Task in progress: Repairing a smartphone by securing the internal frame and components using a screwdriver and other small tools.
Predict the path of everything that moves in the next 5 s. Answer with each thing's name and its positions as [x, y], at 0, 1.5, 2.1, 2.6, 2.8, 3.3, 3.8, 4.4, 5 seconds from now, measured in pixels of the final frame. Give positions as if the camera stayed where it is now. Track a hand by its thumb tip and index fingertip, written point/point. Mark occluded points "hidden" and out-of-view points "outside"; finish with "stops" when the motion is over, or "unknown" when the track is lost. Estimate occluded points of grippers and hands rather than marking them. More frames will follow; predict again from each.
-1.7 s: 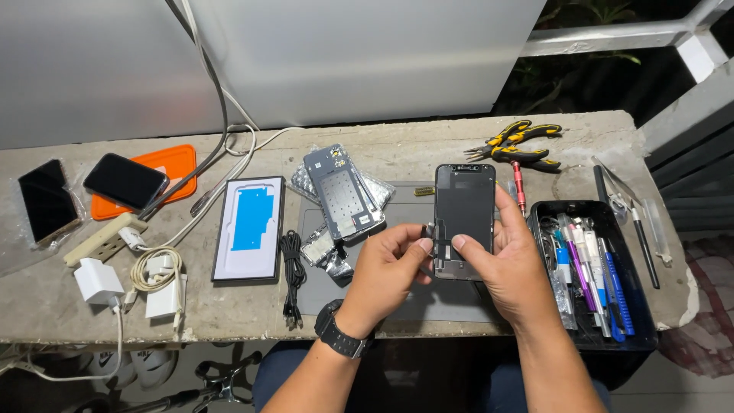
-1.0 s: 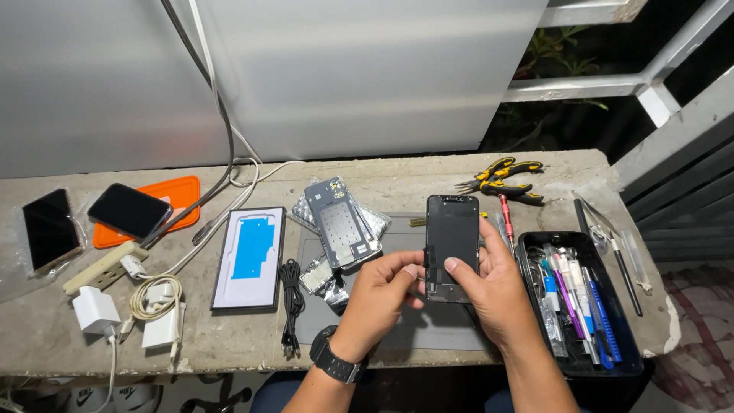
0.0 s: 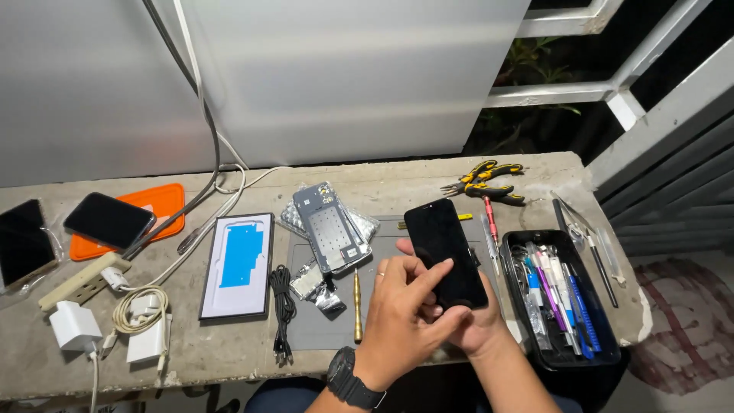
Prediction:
black phone display assembly: [444, 252] [379, 256] [385, 259] stops
left hand: [463, 305]/[451, 261] [375, 246]/[351, 223] [385, 248]/[362, 222] [386, 250]/[359, 221] [385, 249]/[358, 220] [389, 252]/[364, 222] stops
right hand: [447, 256]/[403, 247] [419, 273]/[418, 251] [415, 288]/[412, 250] [414, 291]/[410, 251] [414, 291]/[410, 250] [415, 294]/[408, 253] stops

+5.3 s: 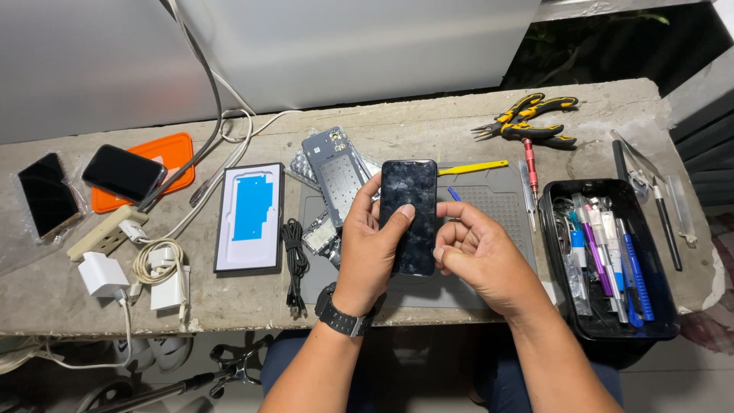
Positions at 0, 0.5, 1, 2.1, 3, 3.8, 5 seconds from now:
black phone display assembly: [408, 217] [408, 218] [409, 217] [410, 216] [410, 212] [414, 212] [432, 191]
right hand: [439, 255]/[430, 213] [439, 255]/[431, 215] [440, 256]/[433, 215] [440, 253]/[433, 213] [441, 251]/[433, 211] [443, 238]/[436, 206] [452, 213]/[450, 189]

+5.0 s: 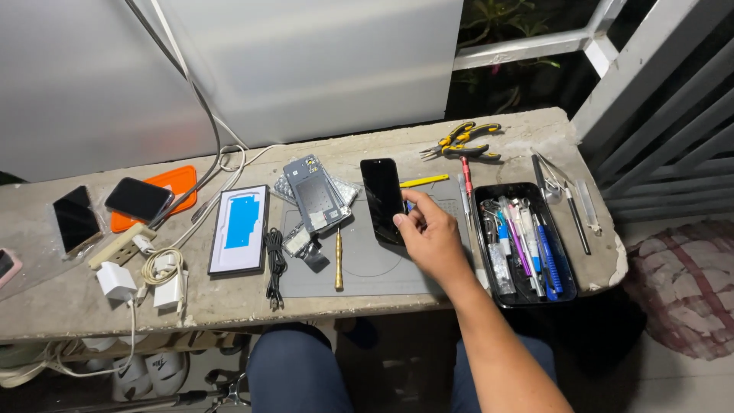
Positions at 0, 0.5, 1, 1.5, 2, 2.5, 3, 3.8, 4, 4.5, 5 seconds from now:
black phone display assembly: [383, 201] [384, 200] [390, 196] [395, 194] [396, 193] [412, 181] [414, 173] [374, 218] [385, 220] [387, 219] [391, 223]
right hand: [401, 219]/[397, 199] [401, 217]/[399, 197] [404, 213]/[404, 192] [408, 212]/[410, 189] [414, 208]/[414, 187] [435, 200]/[432, 176] [425, 201]/[424, 178] [438, 199]/[426, 192] [445, 198]/[432, 192] [443, 196]/[432, 190] [429, 195]/[419, 188]

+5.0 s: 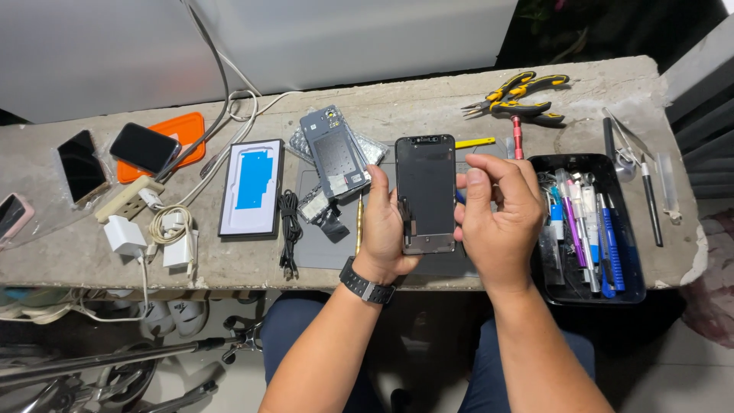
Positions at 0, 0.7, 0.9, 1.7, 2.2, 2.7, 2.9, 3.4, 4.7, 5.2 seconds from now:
black phone display assembly: [427, 194] [437, 210] [439, 211] [437, 210] [432, 208] [429, 212] [428, 212] [427, 210] [447, 215] [422, 218]
left hand: [373, 169]/[451, 169] [397, 167]/[459, 191] [398, 169]/[459, 194] [414, 180]/[457, 202] [416, 184]/[444, 215] [414, 189]/[438, 220] [415, 188]/[439, 221] [403, 179]/[449, 179] [390, 163]/[385, 152] [425, 197]/[424, 188]
right hand: [482, 165]/[469, 155] [475, 175]/[474, 154] [475, 175]/[474, 154] [473, 170]/[464, 161] [462, 175]/[451, 172] [458, 179]/[445, 179] [457, 179]/[445, 180] [461, 177]/[465, 154] [467, 174]/[467, 152] [446, 183]/[448, 161]

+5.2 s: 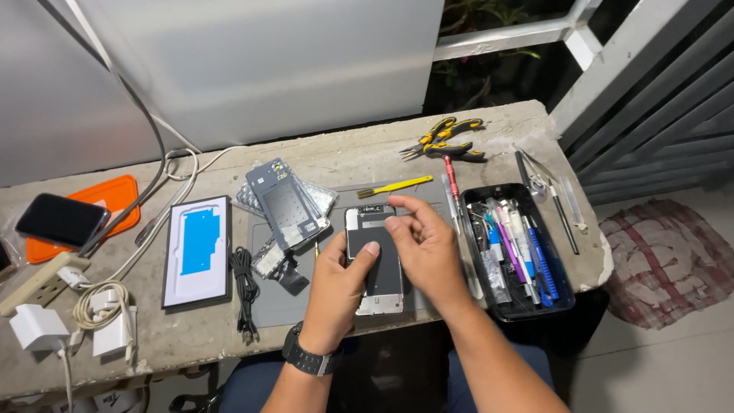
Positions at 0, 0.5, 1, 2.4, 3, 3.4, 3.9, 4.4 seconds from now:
black phone display assembly: [375, 258] [324, 245] [325, 245] [367, 275] stops
curved metal tweezers: hidden [412, 247] [401, 244] [398, 237] [385, 237] stops
left hand: [375, 239]/[373, 229] [316, 221]/[314, 217] [312, 223]/[310, 219] [373, 255]/[370, 232] [371, 253]/[369, 232] [373, 253]/[372, 232] stops
right hand: [392, 222]/[392, 201] [429, 199]/[423, 192] [401, 255]/[400, 241] [387, 229]/[380, 221] [381, 235]/[379, 230] stops

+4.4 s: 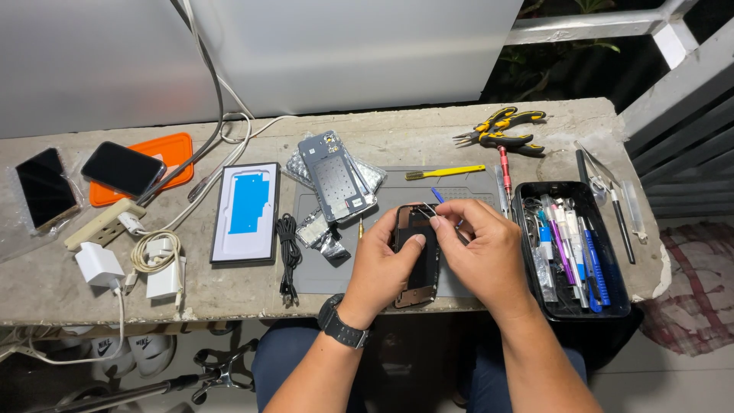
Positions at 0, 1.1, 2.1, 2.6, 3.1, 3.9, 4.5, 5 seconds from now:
curved metal tweezers: [445, 221] [503, 193] [477, 209] [474, 210] [469, 210] [461, 217] stops
left hand: [422, 234]/[424, 208] [423, 241]/[425, 218] stops
right hand: [439, 218]/[437, 212] [483, 198]/[470, 185] [451, 208]/[448, 200] [446, 210]/[453, 200] [443, 209]/[452, 201] [436, 214]/[446, 210] stops

